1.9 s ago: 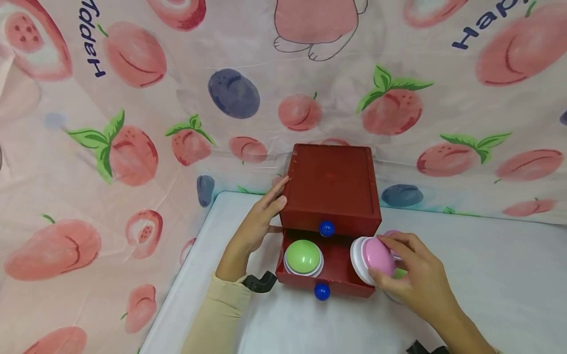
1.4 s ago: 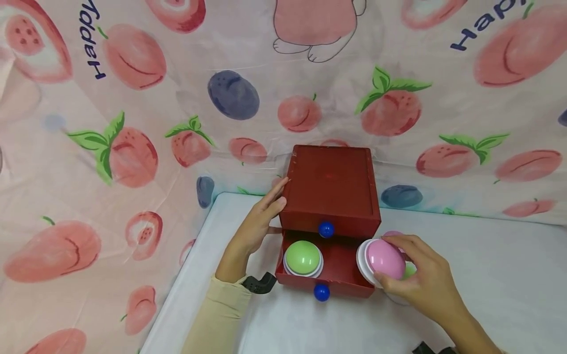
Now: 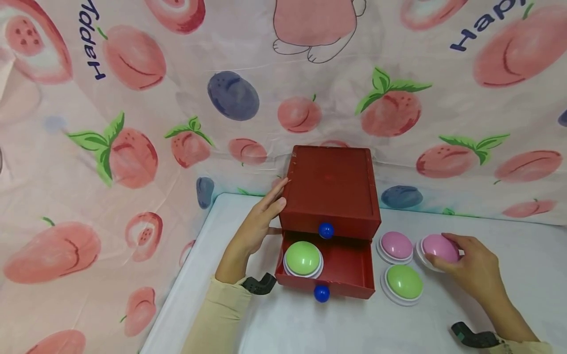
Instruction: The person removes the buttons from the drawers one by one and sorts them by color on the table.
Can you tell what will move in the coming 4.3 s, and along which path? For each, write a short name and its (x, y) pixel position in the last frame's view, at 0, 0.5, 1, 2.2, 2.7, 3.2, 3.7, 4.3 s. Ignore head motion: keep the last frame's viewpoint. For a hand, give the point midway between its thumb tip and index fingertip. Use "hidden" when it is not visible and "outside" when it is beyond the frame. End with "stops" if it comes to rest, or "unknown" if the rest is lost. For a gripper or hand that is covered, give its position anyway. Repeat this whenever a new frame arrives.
right hand: (435, 247) (431, 249) (429, 248) (410, 239) (365, 258) (319, 260) (303, 257) (301, 257)

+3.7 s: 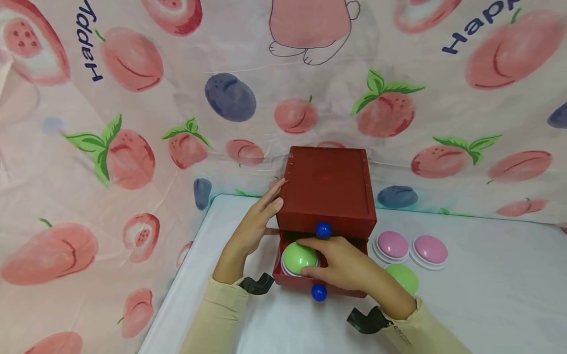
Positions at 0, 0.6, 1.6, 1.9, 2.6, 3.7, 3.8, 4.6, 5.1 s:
green round button: (299, 260) (299, 260) (321, 262) (328, 260) (347, 257) (445, 266) (450, 269) (448, 287) (446, 289)
right hand: (300, 257) (299, 257) (319, 260) (323, 259) (342, 257) (440, 264) (445, 266) (447, 282) (445, 283)

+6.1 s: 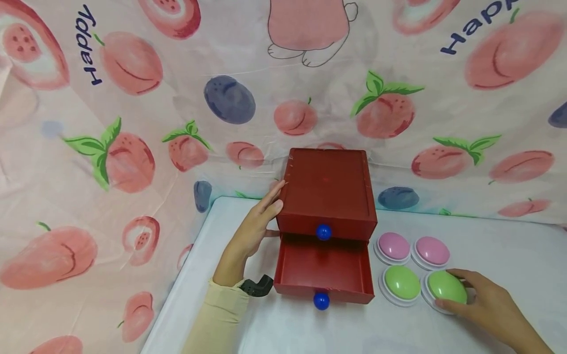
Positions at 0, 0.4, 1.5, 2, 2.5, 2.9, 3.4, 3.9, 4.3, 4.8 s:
red drawer with blue knob: (323, 273) (323, 273) (323, 273) (324, 273) (323, 272) (323, 265) (322, 254) stops
right hand: (443, 284) (439, 281) (351, 290) (346, 293) (347, 290) (346, 281) (343, 259) (344, 253) (319, 268) (316, 265)

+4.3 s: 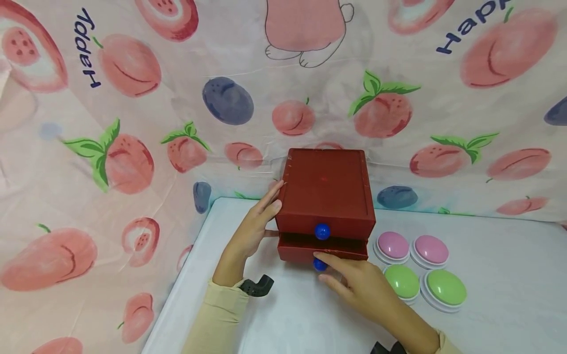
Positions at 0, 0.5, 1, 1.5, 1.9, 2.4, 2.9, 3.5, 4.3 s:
red drawer with blue knob: hidden hidden hidden (311, 256) (311, 256) (311, 256) (316, 257) (317, 257) (321, 277)
right hand: (319, 268) (315, 265) (314, 262) (315, 252) (314, 249) (316, 266) (310, 263) (310, 264) (308, 301)

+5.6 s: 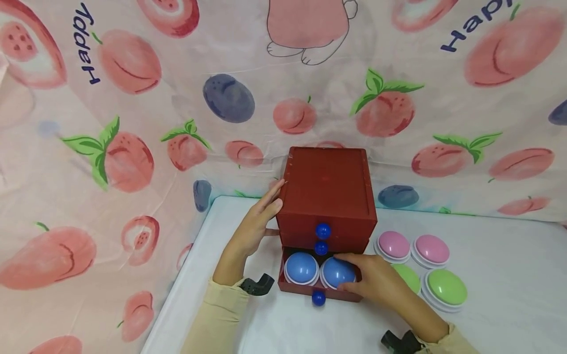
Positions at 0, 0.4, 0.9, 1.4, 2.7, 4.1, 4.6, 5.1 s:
blue round button: (338, 273) (336, 275) (336, 278) (339, 276) (375, 286) (414, 330) (411, 321) (409, 317)
right hand: (337, 273) (337, 275) (337, 278) (339, 275) (375, 284) (409, 326) (405, 320) (404, 317)

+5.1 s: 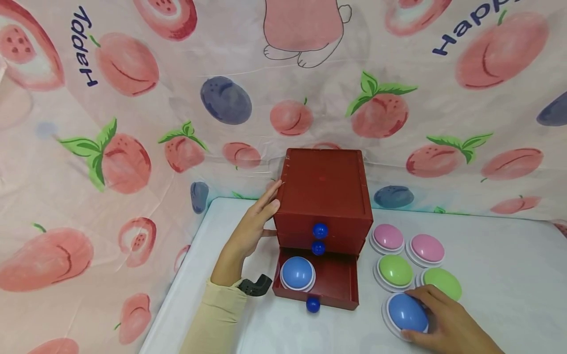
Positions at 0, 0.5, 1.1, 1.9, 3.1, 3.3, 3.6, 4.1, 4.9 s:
blue round button: (298, 273) (298, 273) (298, 273) (296, 273) (299, 275) (304, 274) (312, 277) (324, 274) (378, 273)
right hand: (401, 316) (401, 311) (359, 289) (292, 273) (296, 272) (301, 273) (308, 274) (318, 270) (372, 267)

